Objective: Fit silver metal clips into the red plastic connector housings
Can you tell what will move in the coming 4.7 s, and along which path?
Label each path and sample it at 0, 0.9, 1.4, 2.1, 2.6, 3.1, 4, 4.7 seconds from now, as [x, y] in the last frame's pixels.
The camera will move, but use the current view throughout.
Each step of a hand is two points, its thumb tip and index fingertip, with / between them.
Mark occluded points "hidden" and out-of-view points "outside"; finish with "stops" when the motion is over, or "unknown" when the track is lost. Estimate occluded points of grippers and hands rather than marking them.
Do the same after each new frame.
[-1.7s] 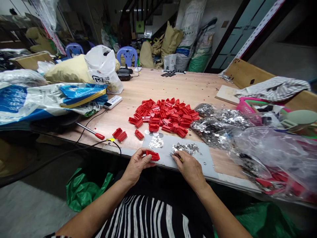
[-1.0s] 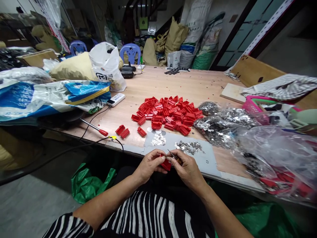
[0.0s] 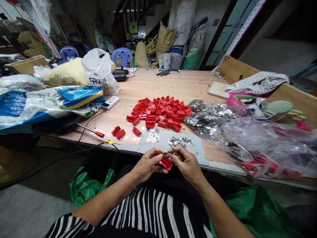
red plastic connector housing: [166, 163] [161, 167] [162, 171] [161, 175] [161, 165] [157, 159] [139, 148] [151, 147]
small yellow-handled screwdriver: [177, 154] [172, 163] [172, 165] [171, 166] [173, 160] [167, 157] [156, 141] [165, 147]
left hand: [162, 155]/[164, 153] [159, 151]/[164, 159] [163, 154]/[164, 162] [164, 157]/[163, 163] [163, 168]/[166, 157] [159, 163]/[160, 156] [142, 150]/[140, 144] [152, 145]/[151, 138]
right hand: [170, 154]/[169, 153] [171, 163]/[166, 164] [168, 167]/[162, 167] [164, 167]/[165, 171] [165, 158]/[167, 160] [160, 157]/[162, 157] [151, 142]/[152, 143] [158, 148]/[159, 150]

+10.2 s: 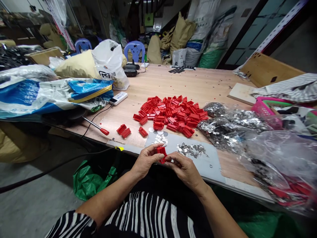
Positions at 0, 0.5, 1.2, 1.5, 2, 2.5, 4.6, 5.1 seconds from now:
red plastic connector housing: [161, 153] [154, 152] [155, 153] [155, 153] [154, 153] [154, 154] [153, 152] [150, 152]
small yellow-handled screwdriver: [173, 161] [168, 157] [163, 158] [161, 157] [166, 157] [165, 159] hidden [158, 150]
left hand: [164, 155]/[164, 144] [159, 158]/[155, 149] [159, 158]/[160, 148] [159, 158]/[160, 148] [159, 160]/[158, 150] [152, 147]/[153, 151] [148, 145]/[155, 146] [146, 146]/[151, 148]
right hand: [166, 163]/[165, 161] [168, 159]/[163, 154] [164, 159]/[160, 159] [162, 157]/[157, 157] [167, 158]/[163, 156] [163, 158]/[158, 147] [158, 153]/[156, 147] [155, 151]/[152, 148]

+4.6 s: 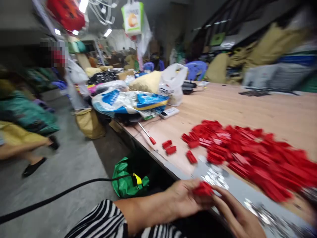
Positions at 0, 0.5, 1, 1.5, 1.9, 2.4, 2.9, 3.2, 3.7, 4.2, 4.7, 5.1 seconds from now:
red plastic connector housing: [204, 191] [199, 190] [189, 172] [179, 156] stops
red plastic connector housing: [216, 158] [216, 158] [216, 158] [216, 158] [216, 158] [216, 164] [196, 182] [189, 179] [189, 178] [198, 185] [204, 203] [212, 209]
red plastic connector housing: [191, 157] [191, 157] [191, 157] [186, 157] [184, 158] [182, 161] stops
small yellow-handled screwdriver: hidden [215, 194] [210, 186] hidden hidden hidden [231, 196] [212, 179] [210, 174] [228, 193] [227, 221] [237, 231]
left hand: [199, 180]/[209, 186] [195, 179]/[203, 186] [192, 173]/[190, 174] [179, 168]/[183, 161] [178, 167]/[182, 154] [195, 180]/[197, 167] [201, 192]/[197, 179] [194, 187]/[192, 173] [194, 188]/[190, 174] [199, 180]/[199, 172] [203, 187]/[216, 213] [217, 205]/[218, 202]
right hand: [215, 199]/[209, 188] [211, 194]/[204, 187] [202, 187]/[201, 176] [188, 173]/[183, 163] [188, 171]/[182, 163] [222, 168]/[220, 169] [220, 192]/[215, 189] [210, 179]/[207, 177] [208, 177]/[209, 177] [217, 189]/[216, 188] [219, 217]/[213, 212] [225, 221]/[219, 215]

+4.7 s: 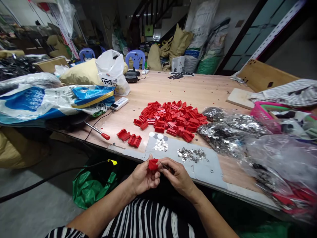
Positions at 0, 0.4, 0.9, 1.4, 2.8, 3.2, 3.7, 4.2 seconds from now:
red plastic connector housing: [153, 165] [157, 166] [164, 168] [168, 172] [165, 164] stops
small yellow-handled screwdriver: [166, 167] [172, 170] [180, 171] [178, 178] [198, 163] [200, 169] [191, 167] [185, 165]
small silver metal clip: hidden hidden hidden hidden [191, 161] [193, 166] [186, 165] [176, 163]
left hand: [152, 154]/[161, 167] [159, 161]/[162, 158] [164, 164]/[166, 154] [168, 168]/[171, 160] [164, 162]/[165, 155] [166, 165]/[164, 154] [169, 169]/[165, 159] [170, 169]/[167, 160]
right hand: [162, 168]/[158, 167] [165, 168]/[163, 166] [175, 171]/[172, 171] [175, 179]/[171, 181] [192, 161]/[192, 163] [195, 168]/[193, 165] [189, 166]/[185, 164] [180, 165]/[177, 165]

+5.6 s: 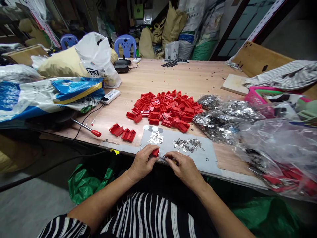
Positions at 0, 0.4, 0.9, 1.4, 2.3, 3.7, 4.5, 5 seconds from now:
red plastic connector housing: [155, 153] [155, 151] [155, 152] [157, 153] [154, 157] [131, 136] stops
red plastic connector housing: [154, 122] [154, 122] [154, 122] [154, 122] [154, 122] [153, 121] [157, 157] [158, 157]
small yellow-handled screwdriver: [171, 159] [164, 157] [163, 157] hidden hidden hidden [185, 150] [181, 157]
small silver metal clip: hidden hidden hidden hidden hidden hidden [181, 148] [170, 154]
left hand: [157, 157]/[161, 148] [158, 157]/[161, 148] [157, 157]/[160, 148] [156, 156]/[162, 148] [150, 151]/[154, 151] [135, 142]/[136, 134] [162, 161]/[158, 151] [163, 162]/[161, 150]
right hand: [168, 158]/[164, 156] [166, 157]/[161, 157] [164, 156]/[161, 157] [162, 157]/[160, 158] [161, 161]/[154, 150] [159, 128]/[155, 122] [184, 150]/[181, 149] [174, 153]/[174, 155]

